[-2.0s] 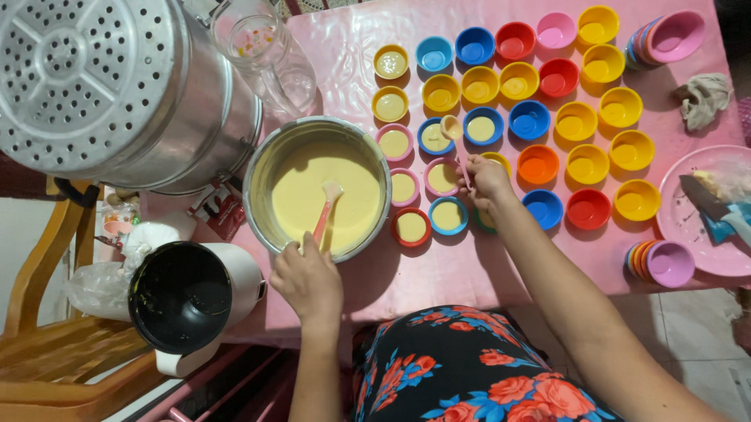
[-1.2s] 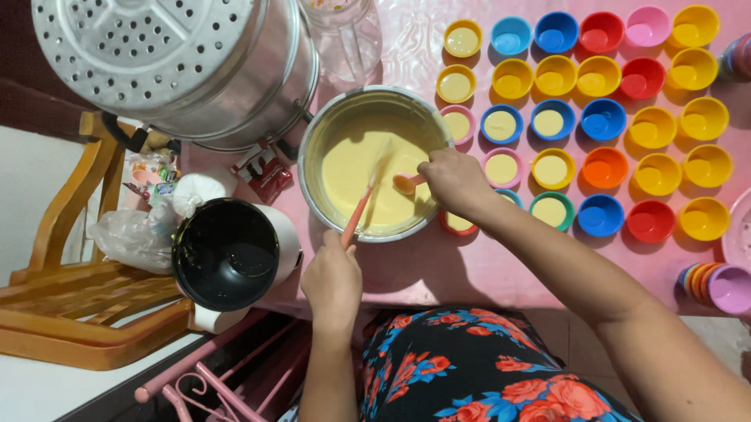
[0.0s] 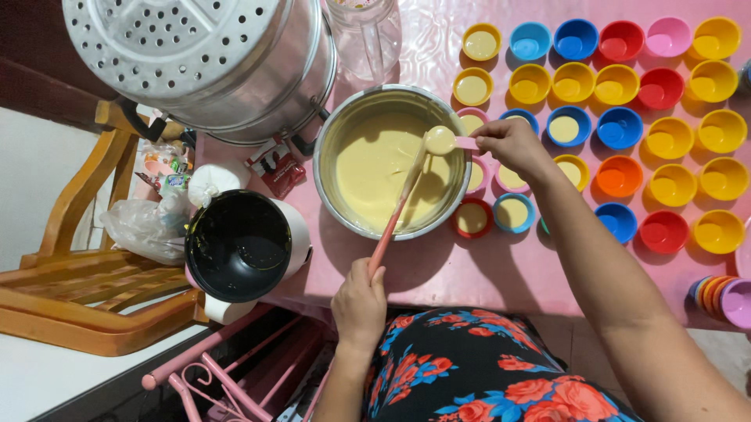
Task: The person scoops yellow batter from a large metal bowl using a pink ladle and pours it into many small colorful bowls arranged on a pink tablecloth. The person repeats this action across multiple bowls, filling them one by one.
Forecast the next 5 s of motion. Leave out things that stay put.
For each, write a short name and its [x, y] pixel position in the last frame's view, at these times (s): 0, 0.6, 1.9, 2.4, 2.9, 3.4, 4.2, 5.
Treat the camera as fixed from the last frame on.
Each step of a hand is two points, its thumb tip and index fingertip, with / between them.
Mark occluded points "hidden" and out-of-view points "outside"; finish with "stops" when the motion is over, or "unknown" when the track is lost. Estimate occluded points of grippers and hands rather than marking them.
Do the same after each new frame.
small pink measuring ladle: [454, 142] [437, 137] [600, 124] [601, 125] [605, 126] [598, 133] [588, 136] [585, 141]
left hand: [382, 268]/[373, 265] [393, 263]/[382, 260] [497, 240]/[480, 204] [502, 241]/[483, 207] [506, 244]/[487, 207] [519, 232]/[502, 194] [512, 223]/[496, 190] [510, 220]/[495, 195]
right hand: [476, 140]/[468, 134] [459, 138]/[450, 131] [616, 138]/[615, 124] [614, 143]/[615, 131] [621, 145]/[615, 134] [610, 151]/[609, 140] [594, 154]/[597, 142] [589, 161]/[591, 148]

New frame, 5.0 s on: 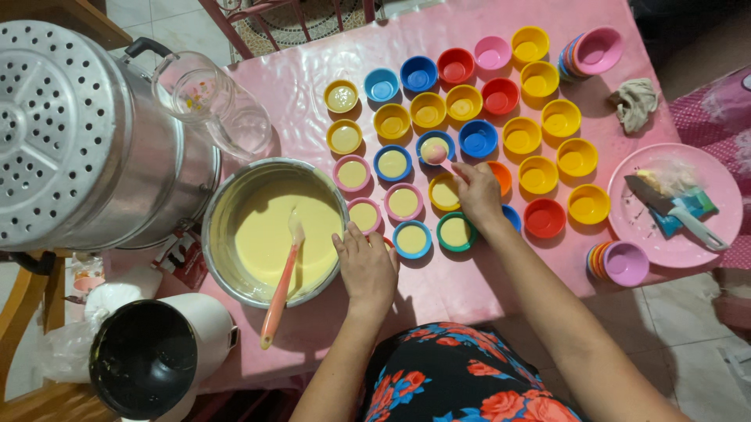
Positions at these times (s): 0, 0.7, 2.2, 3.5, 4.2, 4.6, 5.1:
small pink measuring ladle: [445, 162] [445, 164] [448, 164] [447, 155] [318, 222] [306, 252] [289, 271]
spatula with coral handle: [285, 275] [285, 275] [285, 275] [285, 275] [280, 270] [267, 281] [251, 289]
left hand: [394, 254]/[371, 236] [393, 251]/[371, 236] [392, 251]/[370, 235] [348, 266]/[335, 256] [277, 296]/[261, 307] [261, 313]/[247, 327] [244, 327]/[234, 342]
right hand: [454, 178]/[453, 166] [454, 179]/[453, 166] [455, 179]/[453, 165] [458, 171]/[452, 167] [333, 220]/[331, 213] [316, 240]/[320, 246] [299, 259]/[295, 259]

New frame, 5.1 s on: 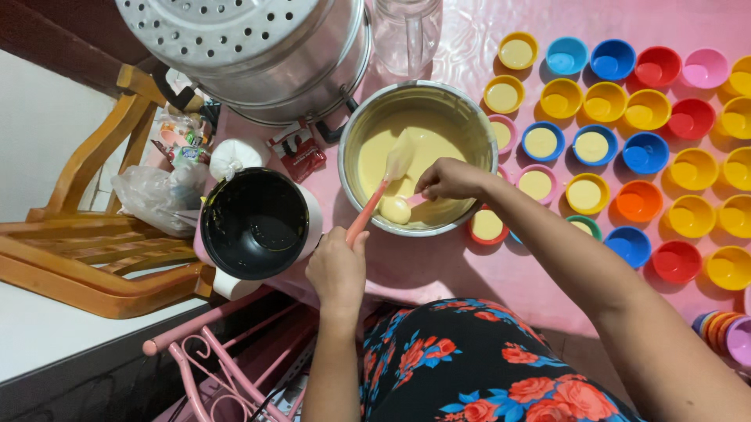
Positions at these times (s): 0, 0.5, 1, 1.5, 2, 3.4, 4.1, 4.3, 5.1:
small pink measuring ladle: [410, 203] [460, 137] [470, 127] [460, 150] [566, 102] [589, 97] stops
spatula with coral handle: [372, 204] [394, 202] [414, 203] [402, 199] [400, 191] [395, 198] stops
left hand: [366, 235]/[348, 245] [381, 247]/[364, 248] [395, 253]/[379, 253] [395, 238]/[379, 241] [459, 200]/[438, 170] [535, 216]/[514, 180] stops
right hand: [427, 195]/[419, 194] [484, 140]/[475, 131] [490, 133]/[482, 124] [482, 153]/[474, 143] [587, 112]/[582, 101] [604, 109]/[600, 101] [608, 109]/[605, 101] [608, 110]/[606, 100] [599, 114]/[599, 104]

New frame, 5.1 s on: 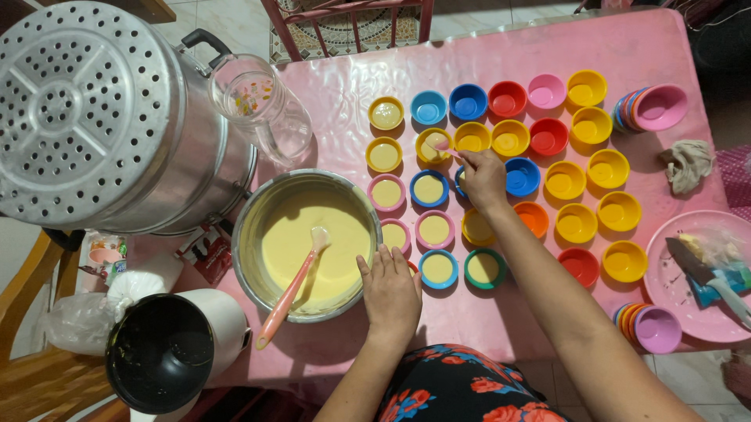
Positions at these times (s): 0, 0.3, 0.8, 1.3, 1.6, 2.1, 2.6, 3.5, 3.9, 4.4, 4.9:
left hand: [421, 275]/[395, 249] [422, 276]/[396, 250] [421, 275]/[396, 251] [421, 277]/[396, 252] [421, 277]/[396, 253] [421, 277]/[396, 253] [421, 277]/[396, 252] [418, 278]/[394, 255] [418, 278]/[395, 254] [418, 277]/[396, 254] [372, 294]/[356, 278]
right hand: [460, 160]/[457, 151] [457, 163]/[454, 154] [448, 168]/[446, 157] [448, 170]/[446, 159] [448, 170]/[446, 161] [449, 170]/[447, 160] [450, 168]/[447, 157] [463, 158]/[454, 149] [451, 174]/[446, 162] [464, 167]/[457, 159] [455, 173]/[449, 166]

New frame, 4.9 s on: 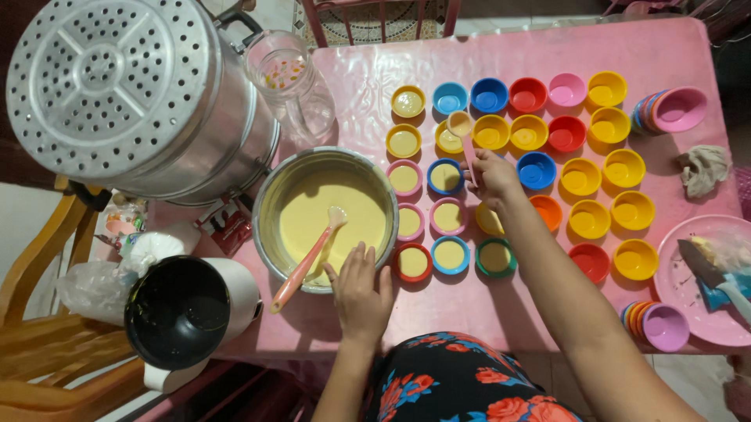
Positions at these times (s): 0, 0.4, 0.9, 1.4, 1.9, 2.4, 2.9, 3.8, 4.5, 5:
small pink measuring ladle: [466, 140] [384, 195] [353, 242] [330, 260] [365, 203] [374, 193] [365, 208] [475, 136] [472, 129] [474, 128]
spatula with coral handle: [311, 257] [311, 257] [312, 256] [298, 258] [319, 262] [332, 271] [321, 261] stops
left hand: [389, 267]/[374, 250] [356, 286]/[340, 270] [304, 284]/[286, 282] [282, 292]/[272, 300] [299, 317]/[291, 312] [309, 323]/[299, 316] [308, 308]/[295, 304] [442, 265]/[415, 229] [463, 250]/[449, 210] [459, 250]/[446, 213]
right hand: [476, 158]/[470, 152] [410, 197]/[401, 189] [363, 237]/[365, 240] [343, 247]/[336, 248] [384, 203]/[377, 196] [389, 195]/[383, 187] [386, 206]/[379, 200] [487, 147]/[487, 137] [490, 141]/[486, 140] [489, 138]/[488, 139]

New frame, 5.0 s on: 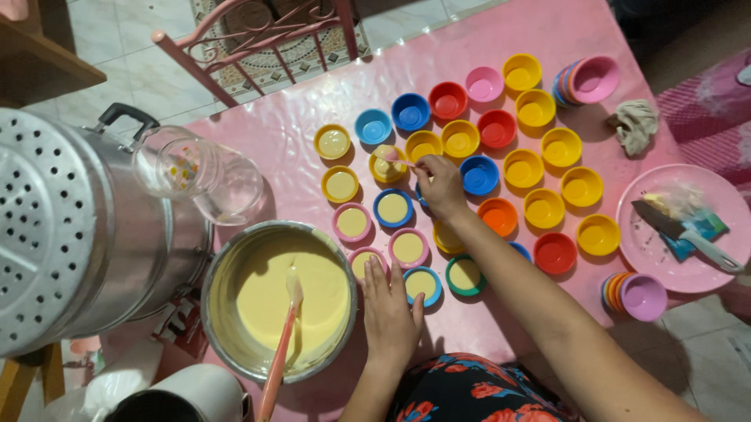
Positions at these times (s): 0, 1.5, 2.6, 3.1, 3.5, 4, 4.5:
left hand: [421, 294]/[395, 262] [418, 312]/[379, 278] stops
right hand: [416, 167]/[416, 168] [413, 177]/[410, 173] [413, 180]/[407, 171] stops

